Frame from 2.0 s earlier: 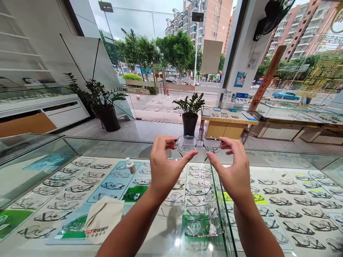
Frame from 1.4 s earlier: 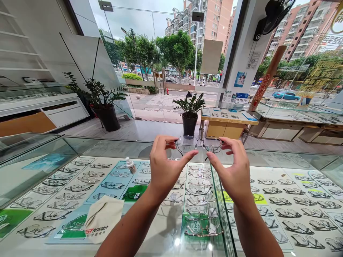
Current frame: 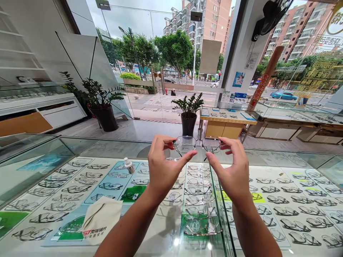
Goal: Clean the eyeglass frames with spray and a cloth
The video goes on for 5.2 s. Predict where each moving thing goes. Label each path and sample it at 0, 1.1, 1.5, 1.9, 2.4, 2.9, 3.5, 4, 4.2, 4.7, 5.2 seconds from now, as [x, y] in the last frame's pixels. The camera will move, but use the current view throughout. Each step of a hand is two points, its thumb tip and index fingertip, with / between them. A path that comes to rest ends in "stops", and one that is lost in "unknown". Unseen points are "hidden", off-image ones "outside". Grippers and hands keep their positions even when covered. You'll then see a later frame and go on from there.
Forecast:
dark thin-rimmed eyeglasses: [198, 145] [199, 144] [197, 141] [199, 143] [199, 150] [200, 149] [201, 151] [204, 143] [202, 141] [196, 145] [186, 161]
left hand: [195, 152]/[177, 141] [194, 153]/[176, 139] [194, 149]/[181, 134] [191, 147]/[180, 127] [196, 154]/[193, 133] [198, 154]/[192, 134] [199, 154]/[190, 134] [193, 147]/[186, 140] [200, 152]/[199, 155] [196, 147]/[193, 150] [181, 163]/[180, 165]
right hand: [210, 152]/[218, 139] [226, 144]/[221, 140] [225, 143]/[219, 141] [220, 144]/[216, 140] [205, 152]/[202, 154] [205, 152]/[203, 154] [204, 153]/[202, 156] [207, 146]/[206, 148] [206, 147]/[204, 149] [199, 157]/[193, 148] [210, 156]/[226, 169]

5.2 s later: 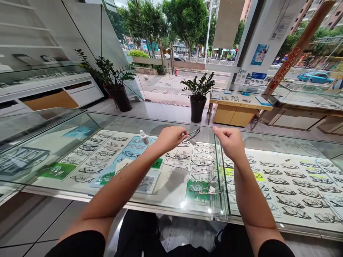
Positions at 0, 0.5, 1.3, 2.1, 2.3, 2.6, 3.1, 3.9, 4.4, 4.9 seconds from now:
dark thin-rimmed eyeglasses: [191, 136] [190, 157] [203, 241] [192, 225] [173, 161] [181, 148] [181, 144] [180, 139] stops
light metal wire eyeglasses: hidden hidden [176, 158] [176, 158] hidden hidden hidden [182, 140] [192, 137] [198, 144]
left hand: [187, 136]/[186, 138] [190, 149]/[186, 154] [196, 198]/[189, 203] [191, 196]/[184, 201] [175, 156]/[173, 159] [177, 147]/[177, 149] unknown
right hand: [214, 129]/[228, 142] [212, 170]/[213, 171] [216, 198]/[213, 176] [214, 184]/[214, 168] [225, 166]/[225, 168] [236, 161]/[242, 172] [231, 162]/[238, 173] [230, 162]/[237, 172] [218, 156]/[226, 168] [201, 147]/[201, 147]

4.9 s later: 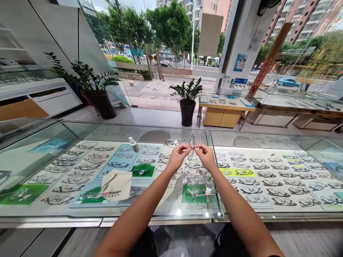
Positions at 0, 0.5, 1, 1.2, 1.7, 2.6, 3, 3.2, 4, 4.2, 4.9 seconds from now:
light metal wire eyeglasses: [192, 146] [193, 148] [182, 141] [180, 140] [187, 144] [191, 145] [194, 149] [194, 149] [204, 144] [207, 145] [196, 154]
small white spray bottle: [134, 144] [134, 144] [134, 144] [134, 144] [134, 144] [134, 144] [134, 144] [134, 144] [132, 146] [147, 138] [175, 152]
left hand: [191, 149]/[189, 150] [194, 152]/[192, 153] [184, 144]/[182, 146] [180, 142]/[179, 144] [186, 147]/[186, 148] [189, 150]/[190, 151] [192, 153]/[191, 154] [193, 152]/[194, 154] [140, 144]/[136, 143] [153, 138]/[151, 136] [171, 142]/[177, 159]
right hand: [195, 149]/[195, 150] [196, 151]/[196, 152] [203, 147]/[204, 151] [202, 147]/[203, 152] [190, 158]/[187, 147] [198, 151]/[198, 142] [191, 156]/[188, 152] [192, 155]/[190, 152] [201, 149]/[199, 146] [202, 148]/[200, 146] [195, 152]/[192, 154]

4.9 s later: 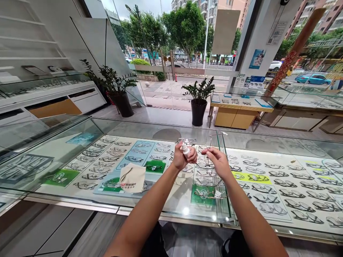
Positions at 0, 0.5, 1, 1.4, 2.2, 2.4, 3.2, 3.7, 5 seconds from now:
light metal wire eyeglasses: [207, 153] [201, 155] [202, 156] [207, 156] [214, 155] [214, 155] [214, 158] [214, 159] [209, 153]
small white spray bottle: [186, 151] [190, 154] [194, 156] [199, 160] [159, 142] [153, 140] stops
cream cleaning cloth: [132, 178] [132, 178] [132, 178] [132, 178] [132, 178] [132, 178] [137, 182] [129, 179] [207, 149]
left hand: [183, 141]/[188, 157] [197, 149]/[191, 160] [200, 151]/[191, 161] [207, 160]/[193, 164] unknown
right hand: [207, 152]/[203, 153] [201, 159]/[197, 164] [203, 158]/[199, 162] [208, 152]/[203, 156] [214, 148]/[210, 150] [214, 148]/[210, 149] [214, 149]/[210, 150] [214, 150]/[210, 150] [207, 153]/[204, 156]

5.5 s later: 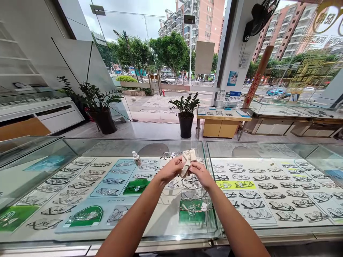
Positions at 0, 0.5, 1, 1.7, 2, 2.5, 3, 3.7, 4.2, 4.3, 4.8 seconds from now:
cream cleaning cloth: [187, 161] [182, 165] stops
left hand: [188, 164]/[191, 162] [183, 161]/[188, 162] [184, 157]/[186, 161] [181, 157]/[184, 162] [185, 161]/[184, 160] [185, 162]/[184, 159] [186, 162]/[185, 158] [182, 157]/[184, 158] stops

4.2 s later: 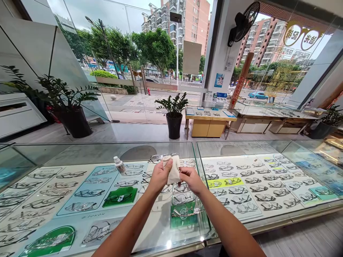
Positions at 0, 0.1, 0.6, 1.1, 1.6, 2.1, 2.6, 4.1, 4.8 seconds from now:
light metal wire eyeglasses: [177, 170] [178, 170] [178, 170] [177, 171] [178, 170] [187, 168] [184, 169] [182, 171] [193, 164]
cream cleaning cloth: [173, 168] [173, 168] [173, 168] [173, 169] [174, 168] [177, 173] [180, 179] hidden [158, 163]
left hand: [174, 161]/[175, 162] [173, 161]/[176, 162] [173, 160]/[176, 163] [172, 159]/[173, 165] [171, 158]/[173, 164] [178, 164]/[177, 174] [183, 171]/[179, 182] unknown
right hand: [176, 175]/[178, 180] [177, 173]/[179, 178] [177, 173]/[177, 178] [176, 174]/[175, 178] [177, 172]/[176, 179] [193, 158]/[189, 160] [188, 162]/[183, 165] [185, 165]/[183, 164] [196, 157]/[195, 157]

